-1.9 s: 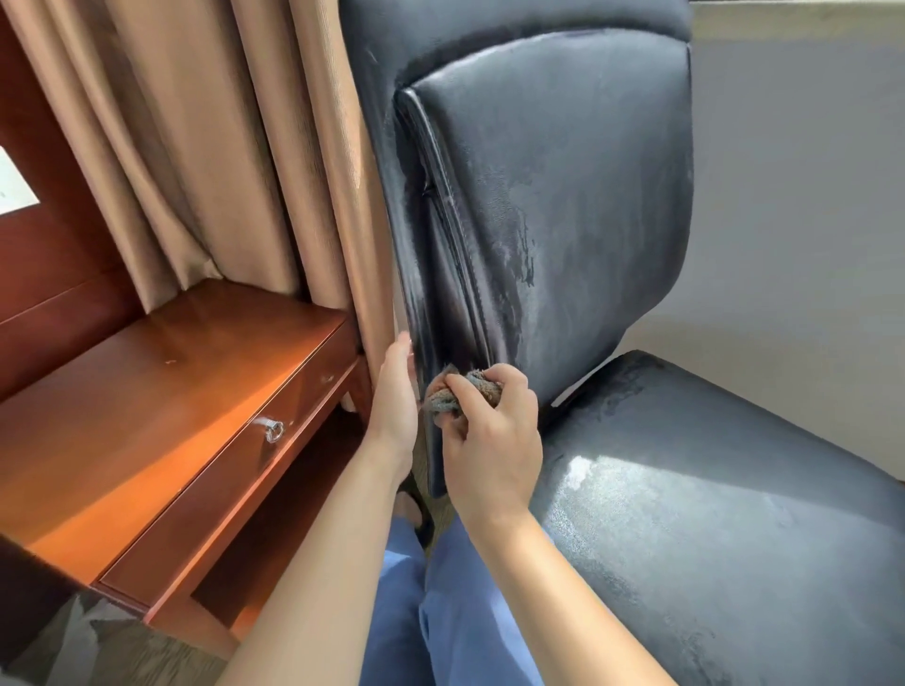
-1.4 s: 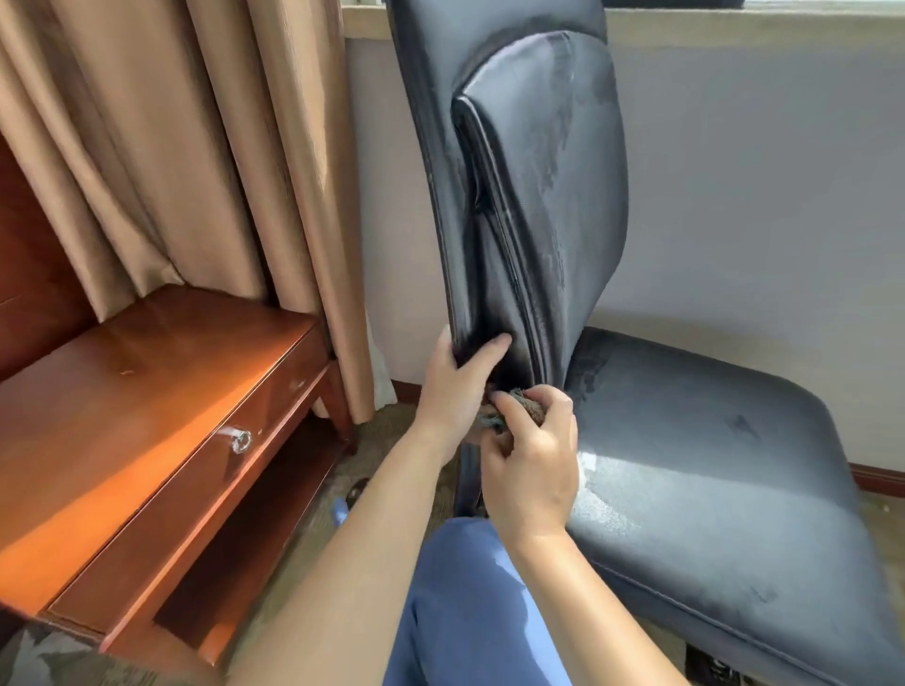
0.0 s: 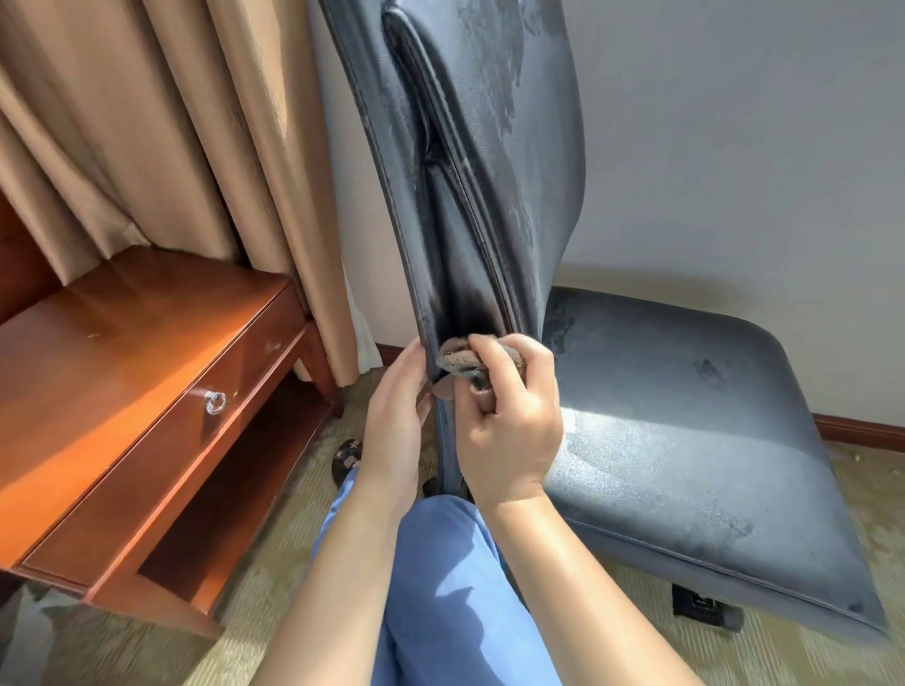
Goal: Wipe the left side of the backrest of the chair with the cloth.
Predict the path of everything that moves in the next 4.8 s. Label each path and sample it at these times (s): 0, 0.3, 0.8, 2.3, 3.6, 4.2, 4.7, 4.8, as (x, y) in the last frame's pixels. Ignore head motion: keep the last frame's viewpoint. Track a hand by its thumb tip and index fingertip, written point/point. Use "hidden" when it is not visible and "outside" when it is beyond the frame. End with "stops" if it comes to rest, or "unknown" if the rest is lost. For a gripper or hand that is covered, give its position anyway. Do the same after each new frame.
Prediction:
brown cloth: (471, 364) (465, 404) (459, 348) (464, 437) (469, 401) (476, 411) (471, 409) (471, 421)
left hand: (427, 349)/(461, 334) (430, 353)/(459, 330) (425, 350)/(446, 325) (425, 379)/(449, 350) (431, 383)/(466, 366) (428, 387)/(454, 365) stops
right hand: (472, 375)/(470, 336) (459, 427)/(455, 383) (463, 368)/(455, 319) (458, 480)/(455, 428) (485, 406)/(489, 380) (469, 410)/(491, 379) (460, 420)/(462, 395) (463, 432)/(461, 413)

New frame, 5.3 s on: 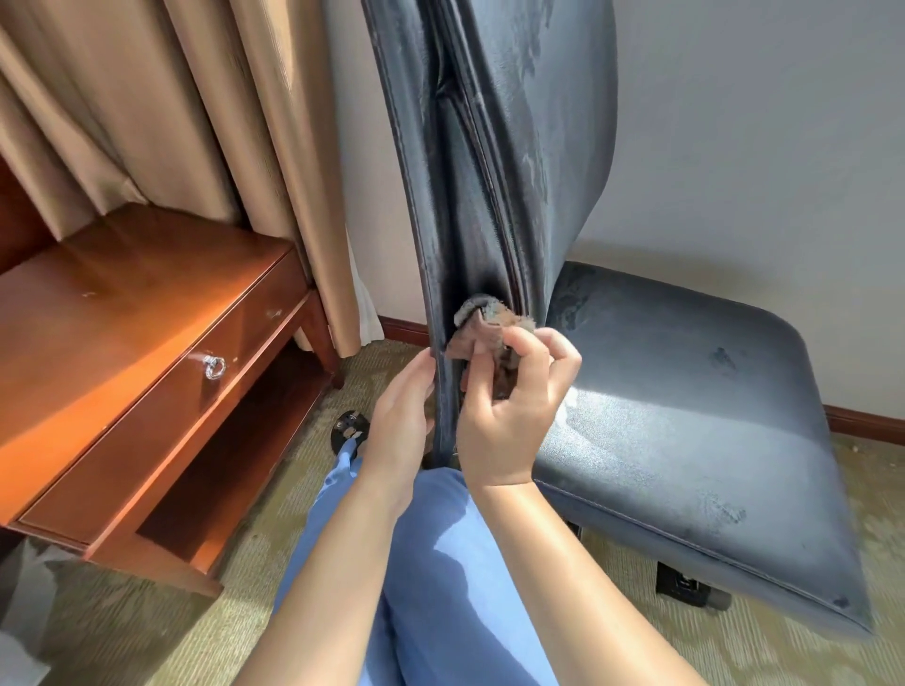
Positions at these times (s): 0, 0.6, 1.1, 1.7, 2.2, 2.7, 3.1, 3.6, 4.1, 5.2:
brown cloth: (486, 337) (463, 377) (460, 405) (459, 355) (455, 387) (457, 360) (454, 378) (450, 406) (441, 374) (442, 435)
left hand: (440, 353)/(469, 335) (431, 353)/(455, 336) (428, 349)/(459, 337) (431, 342)/(444, 331) (419, 339)/(435, 323) (420, 341)/(446, 327) (423, 342)/(454, 329) (423, 339)/(442, 321) (428, 346)/(458, 340) (435, 349)/(464, 350)
right hand: (488, 349)/(497, 328) (462, 395)/(457, 385) (471, 393)/(470, 389) (470, 364)/(464, 344) (472, 402)/(463, 373) (477, 353)/(472, 345) (462, 388)/(460, 359) (448, 445)/(451, 401) (460, 366)/(458, 334) (465, 418)/(451, 404)

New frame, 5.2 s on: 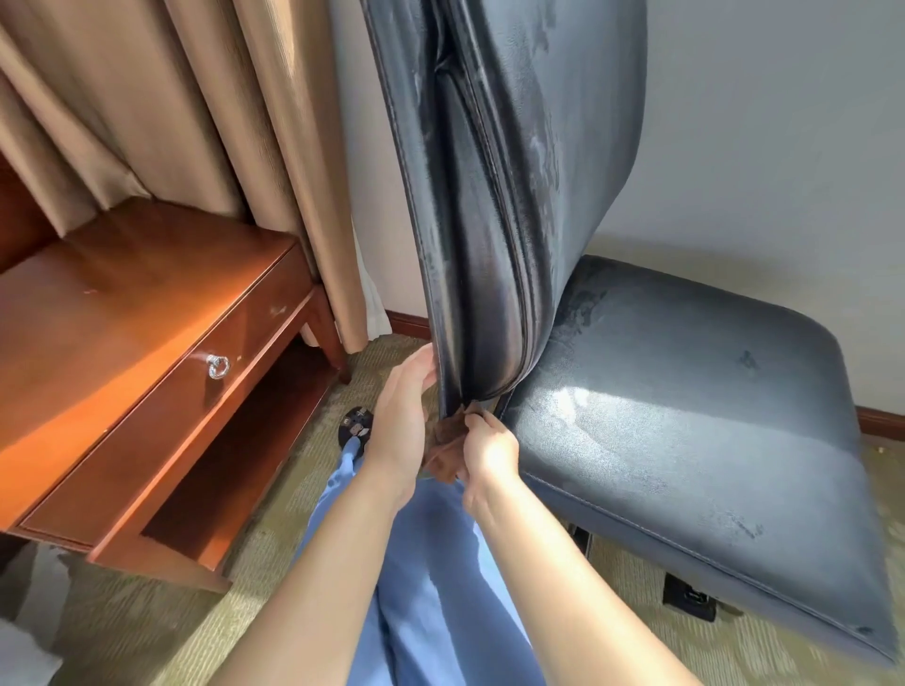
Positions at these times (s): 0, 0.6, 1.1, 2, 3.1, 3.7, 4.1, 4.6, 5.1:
brown cloth: (450, 444) (449, 393) (453, 396) (452, 424) (501, 440) (502, 414) (485, 392) (498, 356) (456, 395)
left hand: (442, 356)/(472, 359) (436, 351)/(477, 352) (434, 357)/(473, 359) (442, 361)/(476, 360) (456, 393)/(460, 355) (453, 382)/(460, 350) (444, 360)/(457, 329) (447, 342)/(457, 323) (434, 358)/(451, 339)
right hand: (473, 426)/(458, 411) (461, 359)/(451, 337) (464, 396)/(458, 372) (468, 390)/(460, 393) (528, 417)/(520, 415) (532, 394)/(526, 378) (513, 371)/(501, 357) (516, 337)/(513, 323) (474, 378)/(462, 368)

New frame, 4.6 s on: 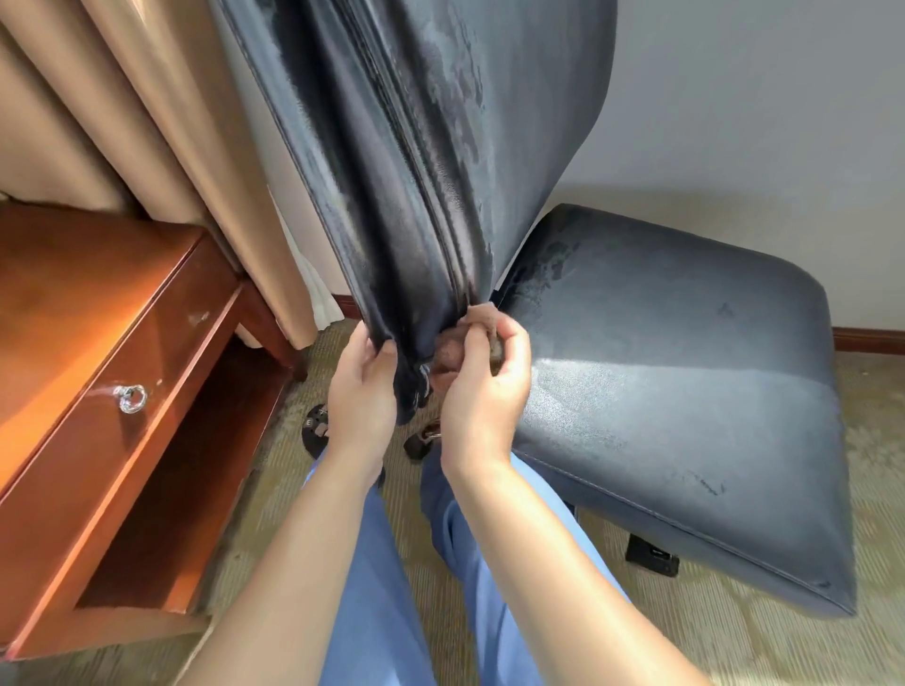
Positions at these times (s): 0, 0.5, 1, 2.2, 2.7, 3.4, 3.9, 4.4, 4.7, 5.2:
brown cloth: (458, 349) (418, 393) (423, 413) (422, 386) (419, 387) (426, 394) (428, 385) (426, 403) (417, 415) (398, 436)
black leather office chair: (532, 219) (526, 219) (534, 218) (519, 226) (519, 223) stops
left hand: (396, 338)/(404, 313) (384, 357)/(401, 331) (385, 363)/(396, 338) (379, 366)/(410, 353) (383, 363)/(411, 351) (376, 370)/(403, 352) (371, 369)/(399, 351) (359, 367)/(393, 354) (359, 369)/(390, 359) (358, 371)/(389, 364)
right hand: (476, 323)/(470, 307) (435, 370)/(420, 361) (430, 399)/(417, 391) (396, 402)/(404, 359) (410, 410)/(397, 379) (419, 427)/(404, 395) (415, 425)/(402, 380) (413, 424)/(419, 389) (406, 425)/(417, 397) (419, 412)/(404, 410)

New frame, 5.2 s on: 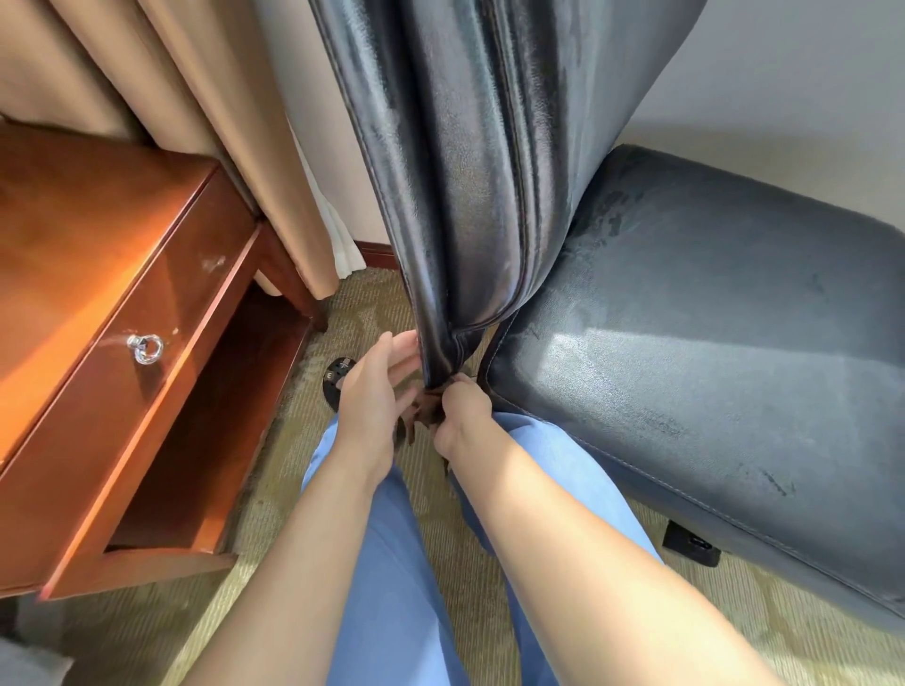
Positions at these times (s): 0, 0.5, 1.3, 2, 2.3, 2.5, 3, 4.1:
brown cloth: (427, 406) (446, 382) (448, 383) (441, 396) (446, 365) (451, 363) (445, 292) (437, 166)
black leather office chair: (585, 167) (594, 168) (586, 166) (590, 166) (602, 164) (606, 166) (616, 103) (616, 103)
left hand: (388, 338)/(424, 332) (415, 344)/(450, 333) (399, 347)/(432, 334) (415, 346)/(440, 332) (415, 339)/(442, 320) (418, 328)/(436, 313) (419, 334)/(409, 268) (343, 118)/(376, 118)
right hand: (450, 381)/(435, 379) (455, 390)/(446, 348) (464, 373)/(455, 362) (457, 392)/(456, 376) (465, 364)/(457, 338) (477, 357)/(471, 346) (468, 282)/(455, 269) outside/(582, 33)

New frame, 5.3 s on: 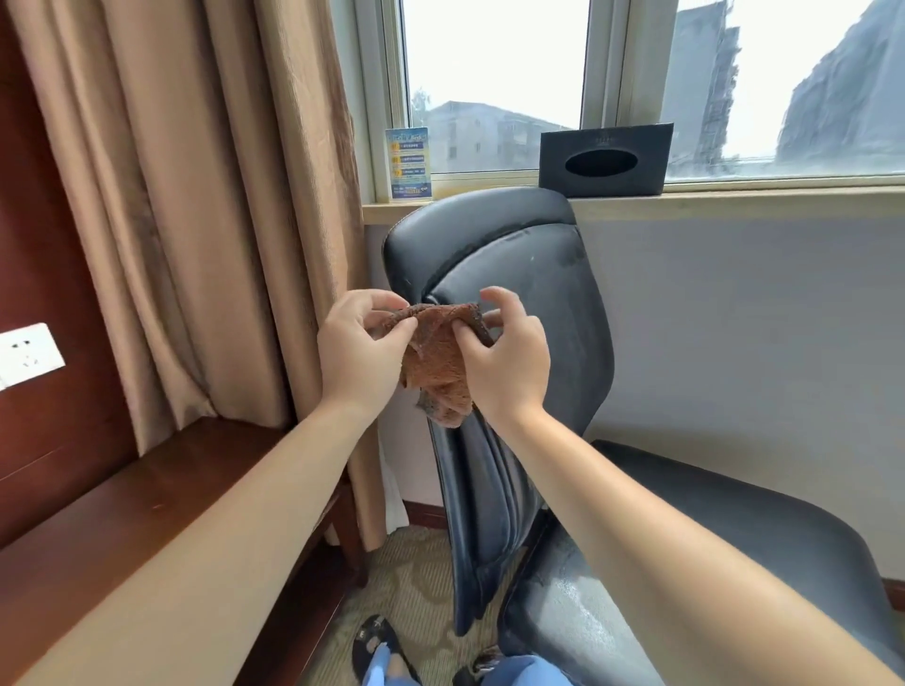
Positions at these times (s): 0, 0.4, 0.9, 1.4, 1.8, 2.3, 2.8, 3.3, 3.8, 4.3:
brown cloth: (437, 356) (426, 331) (455, 421) (427, 322) (453, 409) (440, 378) (433, 358) (461, 456) (454, 413) (458, 429)
left hand: (410, 319)/(407, 305) (408, 301)/(404, 297) (441, 420)/(437, 418) (408, 301)/(400, 301) (438, 409)/(436, 408) (418, 364)/(415, 366) (406, 362)/(400, 348) (438, 461)/(425, 443) (430, 411)/(416, 390) (437, 438)/(416, 417)
right hand: (464, 317)/(476, 292) (443, 306)/(451, 283) (473, 411)/(480, 381) (442, 301)/(446, 273) (472, 399)/(480, 373) (458, 365)/(461, 338) (448, 350)/(453, 324) (481, 460)/(483, 427) (478, 422)/(474, 389) (483, 446)/(483, 407)

